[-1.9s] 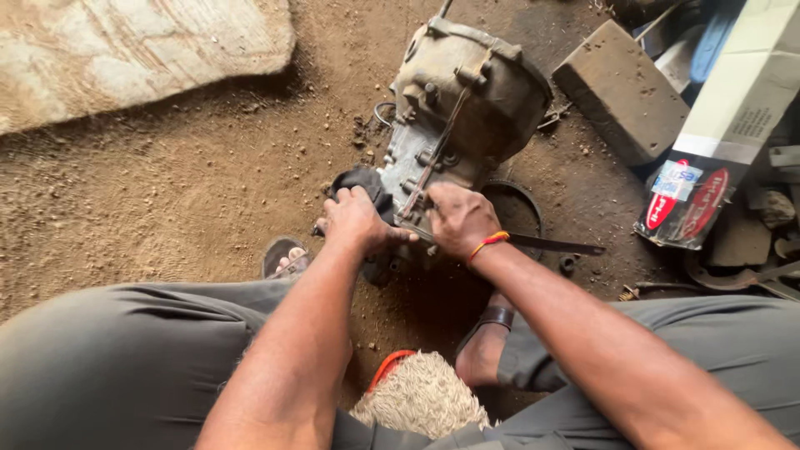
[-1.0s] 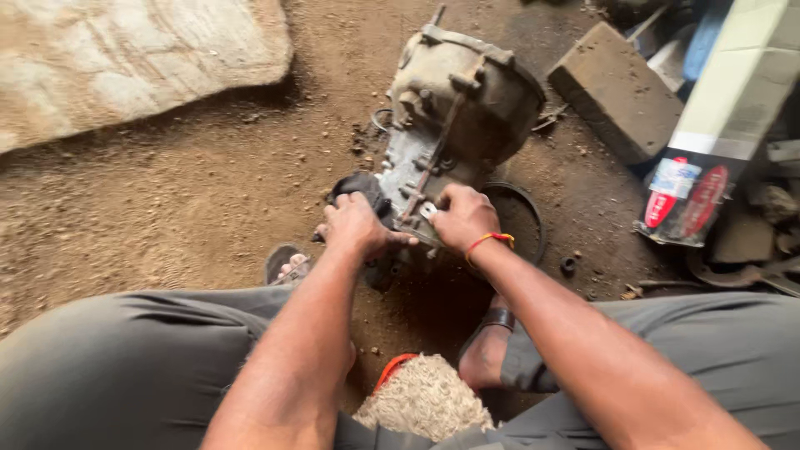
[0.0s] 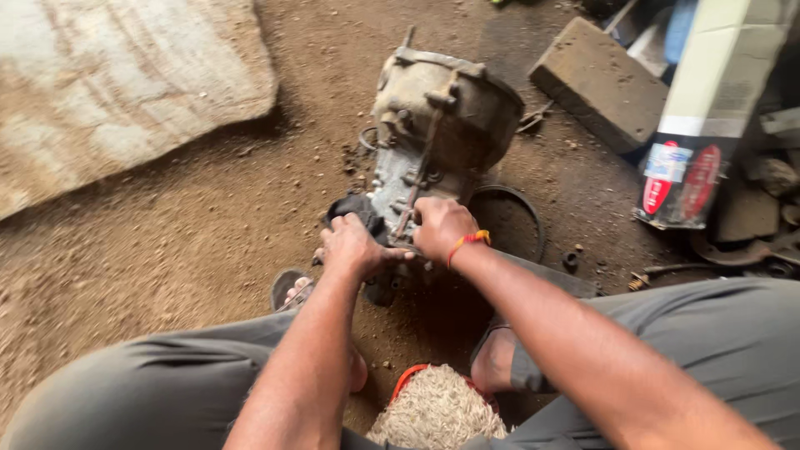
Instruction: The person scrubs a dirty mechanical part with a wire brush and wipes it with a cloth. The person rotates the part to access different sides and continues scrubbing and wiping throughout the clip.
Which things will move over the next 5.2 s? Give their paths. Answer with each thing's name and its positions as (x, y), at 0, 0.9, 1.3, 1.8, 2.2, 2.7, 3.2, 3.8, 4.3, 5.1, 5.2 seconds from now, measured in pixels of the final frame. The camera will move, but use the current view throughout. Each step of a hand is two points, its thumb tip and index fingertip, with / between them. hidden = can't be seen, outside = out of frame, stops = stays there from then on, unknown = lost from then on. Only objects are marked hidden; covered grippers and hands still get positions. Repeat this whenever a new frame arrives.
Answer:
long flat metal scraper blade: (519, 265) (510, 293) (513, 277) (516, 257) (513, 274) (509, 294) (517, 294) (515, 291) (515, 293) hidden hidden
right hand: (424, 228)/(422, 222) (447, 249)/(443, 243) (436, 253)/(433, 246) (426, 255)/(422, 252) (426, 260)/(423, 256) (463, 259)/(447, 254) (470, 264)/(455, 262) (464, 258)/(445, 252) (464, 248)/(461, 246) (436, 248)/(431, 244) (441, 250)/(440, 246)

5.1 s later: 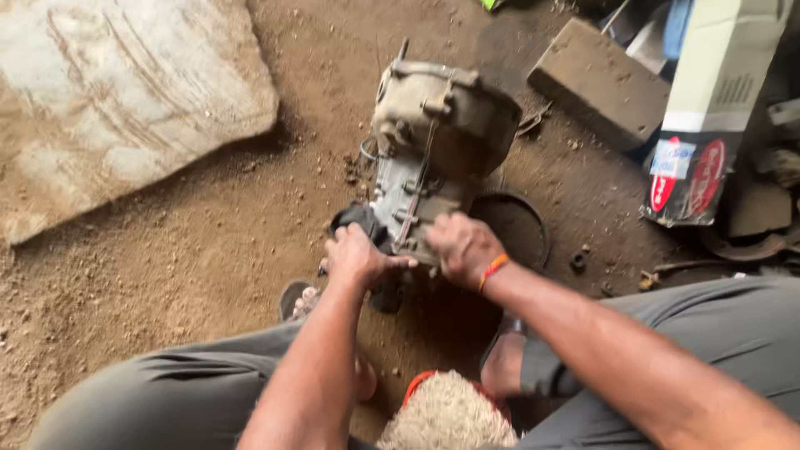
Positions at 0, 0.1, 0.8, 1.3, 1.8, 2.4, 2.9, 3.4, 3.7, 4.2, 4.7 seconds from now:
dirty metal gearbox housing: (428, 169) (429, 166) (429, 169) (423, 179) (432, 175) (440, 171) (448, 160) (455, 155) (459, 165) stops
dark cloth rag: (359, 219) (358, 218) (355, 219) (356, 226) (362, 218) (368, 213) (378, 204) (433, 165) (541, 278) (468, 186) (454, 189)
long flat metal scraper blade: hidden hidden hidden (533, 227) (646, 229) (538, 103) (520, 87) (513, 92) stops
left hand: (411, 266)/(347, 228) (420, 269)/(353, 228) (411, 272)/(344, 235) (414, 271)/(349, 235) (418, 264)/(351, 230) (422, 256)/(356, 220) (412, 228)/(372, 221) (457, 187)/(438, 165) (512, 283)/(526, 267) (489, 224)/(479, 201) (463, 195)/(443, 179)
right hand: (438, 252)/(432, 248) (443, 253)/(441, 250) (435, 246)/(433, 241) (479, 172)/(481, 162) (566, 100)/(558, 100) (524, 126)/(534, 91) (495, 124)/(528, 82) (493, 129)/(524, 84) stops

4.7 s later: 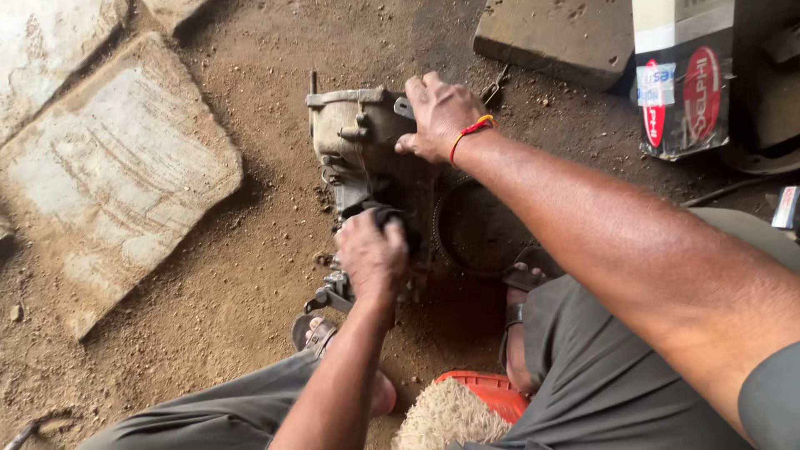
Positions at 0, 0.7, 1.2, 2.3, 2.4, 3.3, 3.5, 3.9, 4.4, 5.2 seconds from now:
dark cloth rag: (381, 217) (468, 234) (375, 224) (386, 250) (388, 251) (391, 247) (496, 312) (409, 249) (406, 239) (424, 263)
long flat metal scraper blade: (404, 108) (405, 108) (409, 109) (490, 183) (491, 166) (495, 184) (496, 181) (501, 184) (493, 180) (495, 185)
left hand: (392, 221)/(369, 210) (451, 243)/(444, 239) (388, 254)/(368, 234) (375, 266)/(365, 247) (372, 268)/(365, 246) (408, 285)/(398, 254) (484, 320)/(487, 307) (396, 279)/(395, 246) (399, 263)/(396, 230) (412, 299)/(413, 276)
right hand: (397, 150)/(420, 92) (395, 149)/(415, 91) (402, 150)/(421, 89) (407, 216)/(381, 188) (416, 207)/(388, 189) (433, 217)/(389, 203) (430, 219)/(388, 201) (432, 219)/(393, 201) (424, 218)/(385, 200) (424, 219)/(389, 204)

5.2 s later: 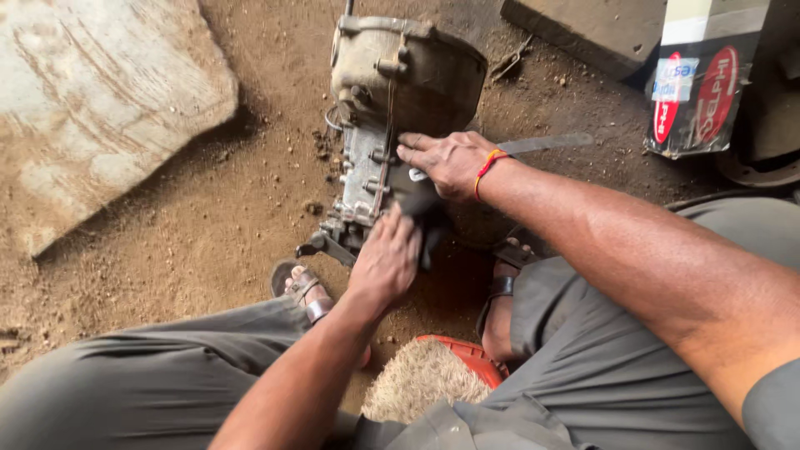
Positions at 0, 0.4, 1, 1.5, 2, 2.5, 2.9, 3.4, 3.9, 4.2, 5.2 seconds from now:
dirty metal gearbox housing: (394, 135) (393, 144) (380, 158) (386, 163) (386, 162) (365, 151) (364, 153) (366, 152) (371, 154) (374, 148) (388, 166)
dark cloth rag: (428, 219) (318, 203) (329, 220) (319, 218) (319, 216) (314, 215) (311, 204) (311, 198) (319, 190) (320, 190) (311, 145)
long flat metal scraper blade: (512, 148) (514, 147) (429, 125) (450, 97) (462, 54) (435, 63) (431, 83) (445, 55) (459, 70) (453, 59) (497, 102)
left hand: (411, 252)/(414, 230) (331, 231)/(318, 239) (318, 228)/(312, 231) (307, 219)/(302, 224) (308, 218)/(304, 225) (307, 220)/(305, 227) (304, 212)/(300, 216) (304, 202)/(302, 201) (312, 189)/(310, 192) (314, 196)/(312, 189) (293, 154)/(294, 140)
right hand: (435, 173)/(401, 153) (436, 172)/(400, 153) (403, 139)/(428, 117) (420, 90)/(451, 106) (430, 59)/(439, 70) (399, 71)/(409, 37) (393, 109)/(422, 95) (409, 68)/(447, 67) (421, 79)/(461, 79) (421, 71)/(462, 71) (460, 102)/(500, 115)

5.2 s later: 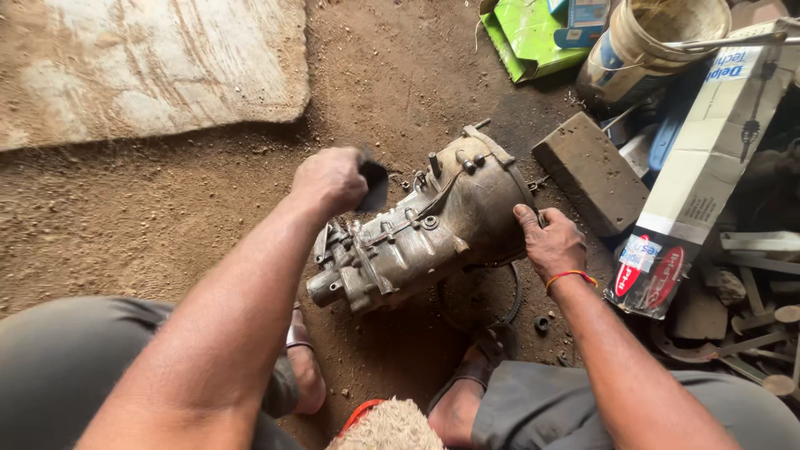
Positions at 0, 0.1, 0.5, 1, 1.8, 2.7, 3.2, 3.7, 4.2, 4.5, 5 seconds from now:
dark cloth rag: (372, 181) (374, 194) (344, 240) (345, 247) (346, 244) (349, 240) (349, 238) (399, 216) (408, 220) (403, 215) (401, 219)
long flat metal scraper blade: (541, 219) (541, 223) (521, 265) (488, 332) (470, 346) (476, 342) (479, 340) (472, 327) (453, 327) (450, 323) (433, 314)
left hand: (356, 182)/(356, 169) (350, 194)/(346, 185) (363, 265)/(334, 237) (363, 262)/(339, 240) (365, 252)/(341, 236) (357, 245)/(336, 243) (357, 244)/(336, 243) (401, 240)/(392, 215) stops
right hand: (518, 207)/(533, 228) (516, 209)/(533, 232) (504, 202)/(524, 231) (503, 214)/(506, 206) (486, 255)/(484, 266) (506, 244)/(490, 237) (481, 257)/(478, 252) (473, 239)/(465, 238) (480, 245)/(474, 247) (475, 237)/(471, 240) (462, 223)/(456, 226)

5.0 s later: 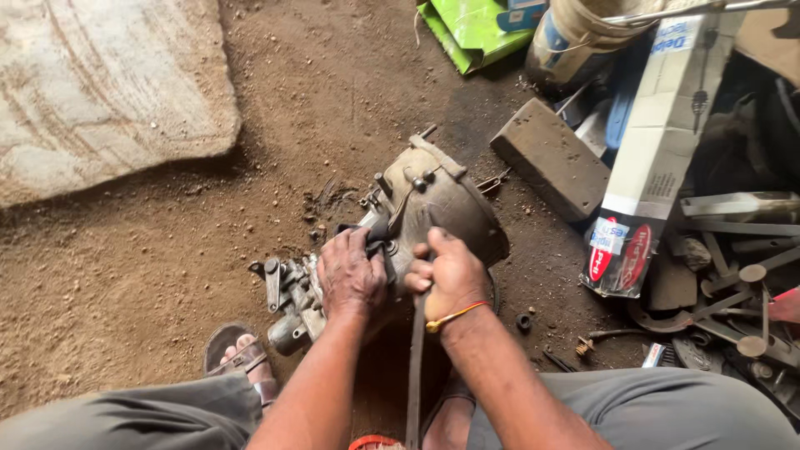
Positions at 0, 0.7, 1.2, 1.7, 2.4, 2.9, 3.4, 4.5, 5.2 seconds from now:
long flat metal scraper blade: (418, 331) (404, 319) (413, 334) (404, 331) (544, 200) (541, 192) (558, 224) (461, 352) (472, 339)
right hand: (438, 233)/(433, 236) (432, 218)/(429, 225) (441, 242)/(434, 249) (415, 215)/(408, 228) (431, 189)/(408, 179) (418, 196)/(412, 195) (441, 216)/(408, 198) (455, 252)/(419, 277) (461, 245)/(454, 252)

